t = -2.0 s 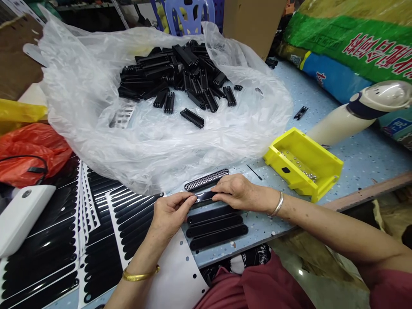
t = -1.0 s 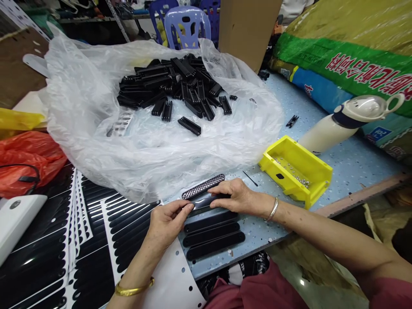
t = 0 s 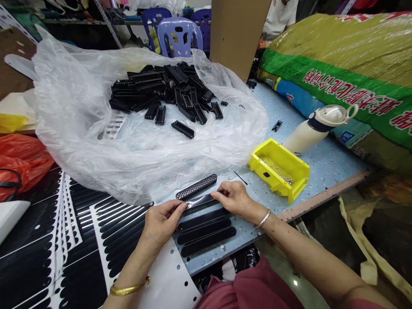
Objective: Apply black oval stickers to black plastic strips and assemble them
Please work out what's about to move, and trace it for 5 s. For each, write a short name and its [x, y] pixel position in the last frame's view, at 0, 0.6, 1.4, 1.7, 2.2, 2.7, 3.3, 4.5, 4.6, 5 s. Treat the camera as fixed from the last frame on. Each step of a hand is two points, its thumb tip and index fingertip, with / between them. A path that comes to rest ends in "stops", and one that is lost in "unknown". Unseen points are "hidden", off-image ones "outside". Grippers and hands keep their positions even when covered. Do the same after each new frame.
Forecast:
black oval sticker: hidden hidden hidden hidden hidden [139, 292] [139, 290] [154, 257] [168, 233] [151, 260]
white backing sheet of black stickers: [142, 263] [142, 263] [142, 263] [153, 276] [154, 275] [154, 297] [158, 293] [163, 277] [161, 273] [154, 260]
glossy black plastic strip: [201, 203] [204, 199] [203, 212] [205, 214] stops
left hand: [187, 204]/[188, 208] [197, 198]/[189, 203] [174, 216]/[178, 220] [100, 297]/outside outside outside outside outside outside [105, 264]/[136, 273]
right hand: [212, 192]/[219, 198] [215, 190]/[219, 201] [221, 201]/[221, 205] [219, 205]/[218, 202] outside outside [143, 307]/[140, 304] [153, 250]/[166, 250] [183, 222]/[190, 218] [197, 255]/[186, 251]

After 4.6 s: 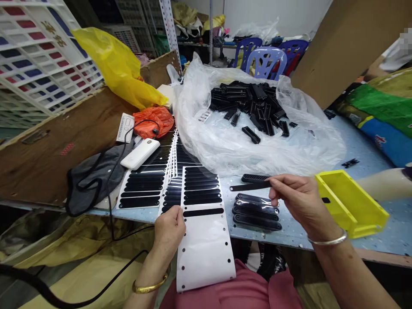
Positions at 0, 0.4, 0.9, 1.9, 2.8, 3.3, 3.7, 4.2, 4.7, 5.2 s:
black oval sticker: [250, 186] [249, 189] [261, 188] [262, 182] [266, 177] [253, 180] stops
white backing sheet of black stickers: [205, 223] [202, 210] stops
black lattice plastic strip: [256, 178] [256, 178] [256, 178] [256, 178] [262, 176] [252, 184] stops
left hand: [182, 211]/[184, 220] [219, 181]/[223, 199] [244, 173]/[246, 183] [260, 176]/[253, 184] [247, 179]/[248, 173] [241, 183]/[241, 178] stops
right hand: [270, 181]/[268, 184] [281, 198]/[273, 194] [291, 200]/[281, 196] [273, 187]/[269, 189] [287, 182]/[284, 178] [270, 183]/[266, 180] [266, 183]/[262, 183] stops

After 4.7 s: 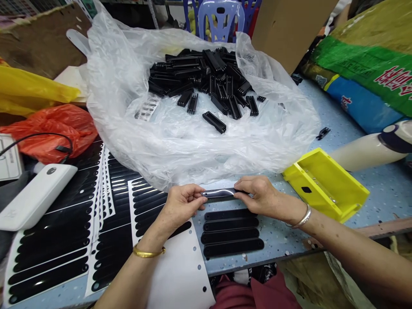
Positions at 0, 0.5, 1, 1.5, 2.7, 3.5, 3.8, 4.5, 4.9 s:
black oval sticker: [220, 192] [221, 192] [220, 193] [219, 193] [222, 195] [224, 195] [226, 195] [230, 197] [227, 198]
left hand: [209, 198]/[208, 193] [208, 198]/[208, 193] [208, 198]/[208, 192] [208, 190]/[207, 194] [215, 190]/[210, 195] [213, 202]/[211, 193] stops
right hand: [235, 193]/[233, 195] [238, 192]/[235, 194] [237, 194]/[234, 195] [238, 194]/[235, 196] [238, 195]/[240, 198] [240, 197]/[241, 199] [240, 197]/[239, 197] [244, 198]/[242, 198] [241, 198]/[239, 199]

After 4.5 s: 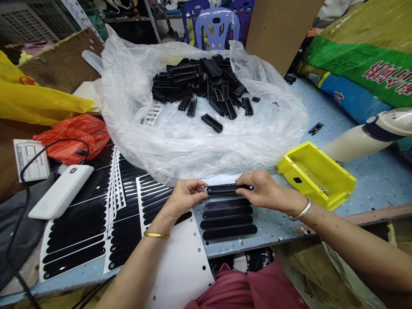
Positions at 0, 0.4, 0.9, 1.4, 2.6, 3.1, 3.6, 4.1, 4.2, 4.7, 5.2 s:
left hand: [210, 195]/[209, 187] [210, 195]/[209, 187] [210, 196]/[209, 187] [210, 192]/[210, 187] [216, 187]/[213, 189] [215, 187]/[213, 189] stops
right hand: [238, 189]/[236, 189] [235, 189]/[233, 190] [235, 189]/[232, 190] [234, 189]/[234, 189] [234, 190]/[232, 189] [235, 190]/[232, 186] [237, 189]/[232, 190] [237, 189]/[231, 187] [237, 189]/[231, 183] [245, 188]/[242, 180] [230, 182]/[239, 187]

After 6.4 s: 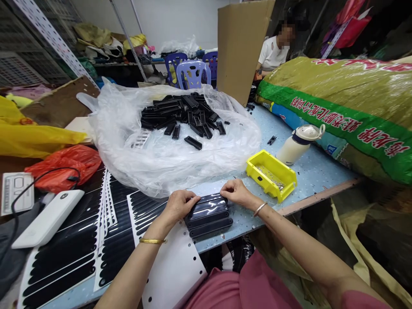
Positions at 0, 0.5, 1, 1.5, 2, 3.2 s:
black lattice plastic strip: [209, 199] [200, 203] [205, 202] [207, 201] [204, 201] [218, 193]
glossy black plastic strip: [208, 208] [203, 211] [208, 209] [209, 209] [208, 210] [224, 191]
bunch of black oval strips: [210, 223] [205, 225] [211, 223] [211, 222] [211, 223] [234, 190]
left hand: [199, 196]/[199, 203] [185, 216]/[183, 203] [194, 241]/[192, 198] [193, 240]/[191, 198] [193, 237]/[193, 198] [231, 235]/[229, 228]
right hand: [222, 193]/[220, 196] [206, 232]/[204, 197] [222, 239]/[213, 195] [228, 234]/[221, 194] [221, 238]/[208, 196] [242, 180]/[230, 182]

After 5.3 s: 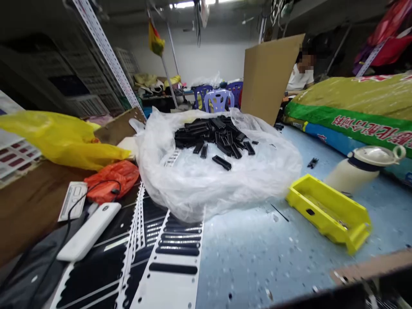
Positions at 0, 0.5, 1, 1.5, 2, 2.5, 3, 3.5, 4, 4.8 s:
black ribbed plastic strip: [221, 162] [221, 162] [221, 162] [221, 160] [217, 154] [221, 176] [241, 227] [251, 257] [253, 236] [244, 230]
black lattice plastic strip: hidden hidden hidden hidden [220, 146] [246, 158] [255, 212] [247, 217] [247, 217] [244, 219]

